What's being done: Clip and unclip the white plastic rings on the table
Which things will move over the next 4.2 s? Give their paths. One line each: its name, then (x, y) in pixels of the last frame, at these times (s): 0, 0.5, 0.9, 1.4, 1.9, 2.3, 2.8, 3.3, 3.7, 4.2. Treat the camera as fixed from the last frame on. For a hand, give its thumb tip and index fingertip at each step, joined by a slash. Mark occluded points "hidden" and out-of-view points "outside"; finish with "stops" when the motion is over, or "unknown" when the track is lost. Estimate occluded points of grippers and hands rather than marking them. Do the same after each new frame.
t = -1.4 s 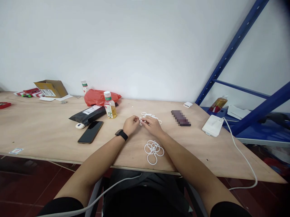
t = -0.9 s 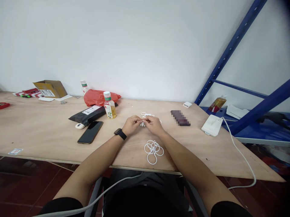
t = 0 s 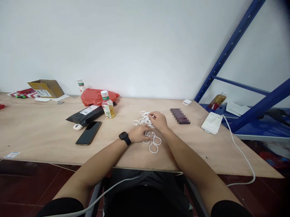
white plastic ring: hidden (145, 131) (147, 132) (145, 131) (147, 128) (148, 125) (147, 125) (147, 123) (148, 123) (151, 124)
white plastic ring: (157, 140) (153, 134) stops
left hand: (153, 140)/(154, 133) (150, 135)/(149, 129) (147, 130)/(146, 131) (144, 129)/(144, 131) (146, 124)/(146, 125) (147, 123)/(148, 123) (146, 123)/(147, 122) (147, 121)/(149, 121) (147, 121)/(149, 120) (138, 130)/(140, 131)
right hand: (149, 115)/(148, 115) (150, 127)/(147, 126) (149, 129)/(145, 129) (148, 128)/(145, 129) (149, 124)/(145, 123) (149, 121)/(146, 121) (147, 122)/(146, 122) (148, 121)/(148, 121) (148, 120)/(147, 121) (152, 120)/(150, 119)

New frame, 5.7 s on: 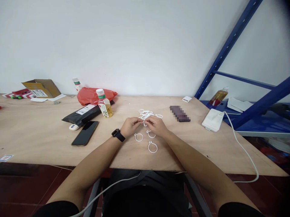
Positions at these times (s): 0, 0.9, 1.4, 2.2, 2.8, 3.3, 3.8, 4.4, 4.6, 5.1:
white plastic ring: (153, 148) (153, 148) (153, 148) (153, 148) (153, 148) (153, 148) (153, 148) (148, 138) (145, 128) (143, 121)
white plastic ring: (152, 134) (149, 128) (145, 123) (150, 123) hidden hidden hidden hidden hidden hidden
white plastic ring: (139, 137) (139, 137) (139, 137) (138, 136) (142, 126) (144, 123) (146, 121) hidden hidden hidden
left hand: (144, 122)/(144, 123) (144, 128)/(146, 128) (144, 122)/(144, 121) (137, 134)/(137, 132) (142, 123)/(144, 123) (143, 122)/(144, 123) (144, 121)/(144, 117) (148, 134)/(147, 135) (144, 125)/(143, 126) (143, 120)/(142, 120)
right hand: (145, 121)/(144, 124) (148, 119)/(146, 118) (145, 122)/(143, 121) (151, 118)/(148, 116) (144, 122)/(139, 122) (144, 122)/(143, 122) (147, 119)/(145, 120) (151, 116)/(148, 116) (147, 120)/(145, 119) (144, 122)/(143, 121)

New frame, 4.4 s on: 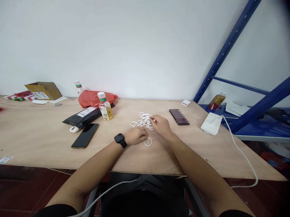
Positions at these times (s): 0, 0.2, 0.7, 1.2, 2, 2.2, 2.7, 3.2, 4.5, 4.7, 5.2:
white plastic ring: (148, 141) (145, 130) (143, 124) (144, 125) hidden hidden hidden hidden hidden hidden hidden
left hand: (148, 137)/(147, 138) (144, 127)/(143, 129) (143, 123)/(142, 122) (144, 125)/(144, 125) (139, 121)/(139, 120) (139, 122)/(139, 120) (139, 121)/(138, 121) (144, 134)/(137, 116) (136, 130)/(131, 115) (140, 127)/(134, 114) (144, 124)/(137, 111)
right hand: (151, 119)/(148, 119) (147, 123)/(145, 122) (144, 125)/(143, 124) (145, 123)/(143, 124) (150, 121)/(147, 121) (149, 122)/(146, 122) (149, 121)/(146, 122) (150, 130)/(153, 115) (152, 129)/(154, 114) (149, 124)/(151, 114) (145, 111)/(143, 111)

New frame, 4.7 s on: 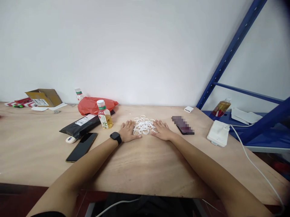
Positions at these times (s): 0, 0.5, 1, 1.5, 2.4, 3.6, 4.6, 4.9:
white plastic ring: hidden (143, 117) (150, 115) (145, 134) (132, 137) (120, 136) hidden hidden
white plastic ring: hidden hidden hidden hidden hidden (146, 133) (139, 137) (138, 138)
left hand: (141, 136)/(134, 121) (145, 133)/(138, 118) (141, 125)/(139, 117) (143, 130)/(145, 128) (132, 132)/(134, 131) (142, 136)/(143, 129) (139, 132)/(141, 130) (137, 133)/(140, 134)
right hand: (150, 133)/(153, 121) (146, 118)/(144, 118) (152, 115)/(151, 117) (147, 129)/(148, 131) (153, 129)/(151, 128) (151, 132)/(149, 132) (144, 139)/(141, 139) (142, 141)/(140, 142)

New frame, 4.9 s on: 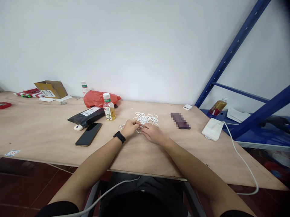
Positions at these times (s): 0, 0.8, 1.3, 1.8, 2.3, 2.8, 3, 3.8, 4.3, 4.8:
white plastic ring: (140, 129) (141, 126) (125, 130) hidden hidden hidden hidden hidden hidden hidden
white plastic ring: hidden hidden (141, 127) (143, 128) (144, 130) (134, 124) (125, 131) hidden hidden hidden
white plastic ring: hidden hidden hidden hidden hidden hidden (155, 125) (143, 130) (144, 133) (132, 130)
left hand: (138, 125)/(141, 126) (141, 123)/(142, 121) (126, 124)/(128, 124) (142, 129)/(145, 128) (144, 129)/(143, 130) (135, 124)/(134, 125) (131, 128)/(126, 129) (145, 128)/(144, 130) (146, 131)/(144, 133) (133, 127)/(133, 128)
right hand: (143, 132)/(141, 133) (145, 129)/(143, 129) (146, 129)/(142, 126) (145, 128)/(143, 129) (146, 129)/(143, 128) (154, 125)/(149, 122) (157, 128)/(152, 125) (144, 129)/(144, 126) (146, 130)/(145, 130) (151, 126)/(147, 122)

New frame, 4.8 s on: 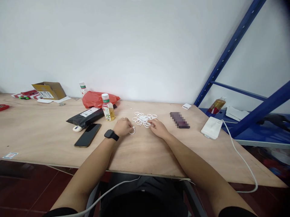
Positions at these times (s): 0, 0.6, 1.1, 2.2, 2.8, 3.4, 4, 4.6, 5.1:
white plastic ring: hidden (147, 125) (141, 126) (140, 128) (128, 132) hidden hidden hidden hidden
white plastic ring: hidden hidden hidden hidden (147, 125) (141, 126) (140, 127) (133, 129) hidden
left hand: (133, 127)/(132, 128) (132, 127)/(133, 126) (139, 123)/(142, 122) (139, 125)/(142, 125) (130, 125)/(130, 128) (139, 122)/(141, 121) (142, 125)/(143, 123) (134, 125)/(137, 126) (131, 126)/(135, 123)
right hand: (150, 126)/(147, 122) (149, 125)/(146, 125) (144, 130)/(138, 129) (143, 131)/(141, 132) (148, 128)/(146, 126) (143, 130)/(140, 130) (139, 133)/(140, 134) (148, 125)/(146, 122) (148, 128)/(147, 128)

